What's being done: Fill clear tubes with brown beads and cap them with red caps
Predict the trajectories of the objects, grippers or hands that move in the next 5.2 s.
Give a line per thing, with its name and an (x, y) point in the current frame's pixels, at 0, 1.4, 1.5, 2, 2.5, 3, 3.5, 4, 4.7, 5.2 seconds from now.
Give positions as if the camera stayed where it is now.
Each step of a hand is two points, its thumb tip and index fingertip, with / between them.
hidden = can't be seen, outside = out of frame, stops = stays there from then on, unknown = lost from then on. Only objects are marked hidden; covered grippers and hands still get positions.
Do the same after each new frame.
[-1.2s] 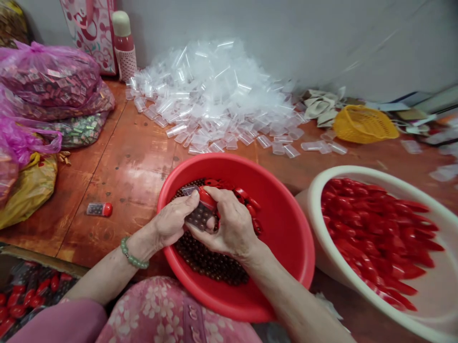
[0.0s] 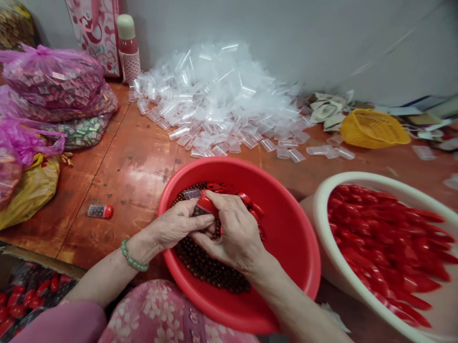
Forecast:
clear tube with brown beads: (202, 213) hidden hidden (95, 201) stops
red cap: (206, 203) (111, 211) (110, 210) (103, 193) stops
clear plastic tube: (191, 194) (191, 194) (191, 194) (188, 195) (189, 209) (191, 232) (204, 215) (205, 218) (206, 219) (207, 213)
red cap: hidden hidden hidden hidden hidden hidden hidden hidden (229, 217) (225, 205)
left hand: (223, 219)/(214, 223) (118, 207)/(115, 213) (119, 208)/(114, 211) (179, 159)/(176, 164) (211, 188)/(216, 190) (212, 197)/(221, 190) (216, 227)/(229, 209) (215, 234)/(219, 210) (216, 226)/(224, 219) (221, 222)/(229, 208)
right hand: (192, 226)/(202, 193) (222, 213)/(220, 209) (219, 211)/(217, 210) (197, 196)/(191, 192) unknown

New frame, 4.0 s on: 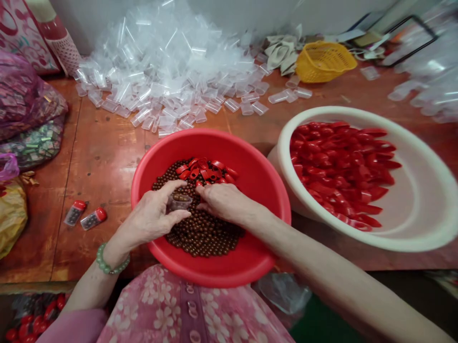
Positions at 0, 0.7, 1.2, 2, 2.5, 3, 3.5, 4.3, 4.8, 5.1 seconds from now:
clear plastic tube: (180, 201) (180, 202) (179, 196) (179, 194) (179, 194) (180, 195) (177, 189) stops
red cap: hidden (198, 194) (190, 184) (203, 181) (201, 176) (181, 181) (191, 184) (191, 183) (195, 171) (186, 169)
left hand: (188, 214)/(188, 190) (187, 207)/(193, 198) (189, 202)/(194, 185) (191, 204)/(189, 192) (191, 200)/(191, 197) (190, 202)/(194, 189) (185, 197)/(187, 193) (186, 198)/(188, 193) (181, 211)/(187, 183) (170, 206)/(184, 184)
right hand: (203, 204)/(201, 198) (199, 200)/(195, 196) (188, 188)/(187, 179) (204, 176)/(197, 172) (206, 170)/(199, 169) (185, 180)/(180, 176) (194, 183)/(189, 182) (195, 185)/(189, 183) (199, 170)/(196, 163) (191, 171)/(188, 162)

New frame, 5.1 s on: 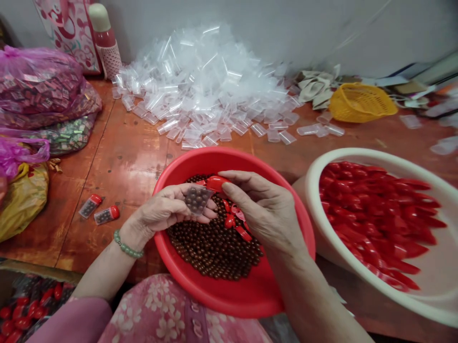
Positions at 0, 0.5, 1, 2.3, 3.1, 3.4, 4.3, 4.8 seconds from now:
clear plastic tube: (198, 199) (204, 202) (204, 203) (190, 199) (190, 200) (194, 200) (191, 203) (192, 215)
red cap: (217, 183) (226, 185) (213, 187) (199, 188) (199, 191) (198, 190) (195, 192) (195, 199)
left hand: (196, 216)/(212, 197) (210, 212)/(215, 198) (214, 210)/(217, 196) (211, 202)/(207, 204) (213, 206)/(208, 206) (208, 207)/(210, 206) (210, 205)/(205, 213) (195, 179)/(205, 200)
right hand: (223, 185)/(220, 176) (231, 186)/(227, 175) (219, 189)/(215, 179) (187, 215)/(199, 182) (195, 205)/(200, 187) (202, 193)/(203, 190) (190, 210)/(195, 183) (186, 218)/(191, 191)

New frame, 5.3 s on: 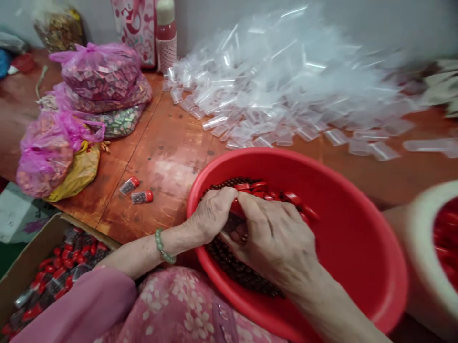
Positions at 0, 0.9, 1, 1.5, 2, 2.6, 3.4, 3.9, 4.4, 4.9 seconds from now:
clear plastic tube: (233, 222) (161, 196) (156, 194) (134, 186) stops
red cap: (235, 205) (168, 188) (163, 186) (143, 181) stops
clear plastic tube: hidden hidden hidden (206, 143) (246, 185) (246, 191) hidden hidden (239, 220) (255, 219)
left hand: (234, 197)/(232, 209) (224, 128)/(228, 123) (228, 127)/(232, 121) (214, 144)/(214, 134) (248, 197)/(262, 155) (245, 197)/(258, 182) (235, 168)/(242, 162) (237, 169)/(245, 166) (240, 225)/(258, 189) (258, 233)/(270, 218)
right hand: (225, 218)/(234, 191) (252, 193)/(247, 185) (248, 186)/(243, 178) (256, 196)/(251, 197) (254, 194)/(242, 182) (258, 199)/(244, 181) (228, 199)/(223, 202) (220, 244)/(208, 238) (235, 240)/(225, 219) (249, 239)/(240, 203)

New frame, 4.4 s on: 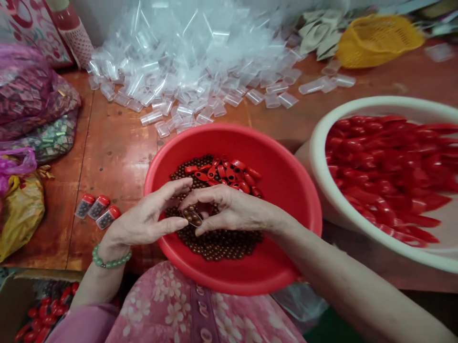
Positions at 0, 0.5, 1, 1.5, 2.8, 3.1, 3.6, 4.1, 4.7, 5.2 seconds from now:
clear plastic tube: (192, 213) (199, 210) (194, 204) (196, 205) (192, 205) (202, 214) (199, 204) (201, 206) (194, 199) (194, 198)
red cap: hidden hidden hidden hidden hidden hidden hidden (232, 189) (218, 201) (216, 197)
left hand: (188, 224)/(195, 181) (203, 227)/(213, 204) (195, 218)/(203, 209) (201, 219)/(201, 210) (202, 221)/(202, 214) (214, 233)/(214, 226) (211, 217)/(212, 208) (216, 215)/(215, 206) (205, 204)/(206, 195) (210, 208)/(211, 196)
right hand: (192, 236)/(181, 217) (196, 236)/(183, 202) (194, 219)/(202, 210) (191, 221)/(190, 203) (220, 228)/(222, 218) (241, 197)/(236, 196) (231, 195)/(226, 198) (239, 193)/(244, 181) (222, 206)/(221, 199) (218, 200)/(208, 193)

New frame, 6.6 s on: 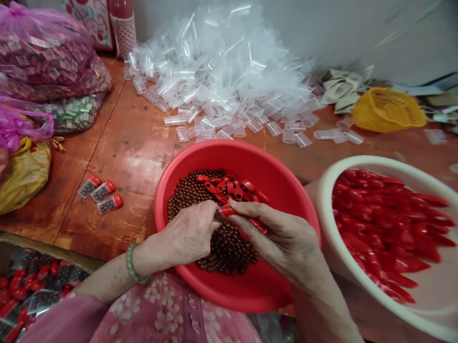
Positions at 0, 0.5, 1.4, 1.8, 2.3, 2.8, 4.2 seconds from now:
clear plastic tube: (218, 215) (208, 208) (201, 210) (150, 187) (114, 170) stops
red cap: (228, 211) (214, 197) (201, 200) (132, 192) hidden hidden (131, 175)
left hand: (217, 223)/(217, 227) (227, 218)/(219, 217) (214, 205)/(222, 218) (135, 199)/(139, 198) (169, 125)/(172, 123) (174, 121)/(172, 119) (186, 193)/(184, 199)
right hand: (232, 218)/(226, 209) (197, 223)/(211, 185) (194, 223)/(200, 194) (190, 224)/(185, 195) (201, 222)/(192, 208) (212, 202)/(204, 189) (237, 235)/(228, 241)

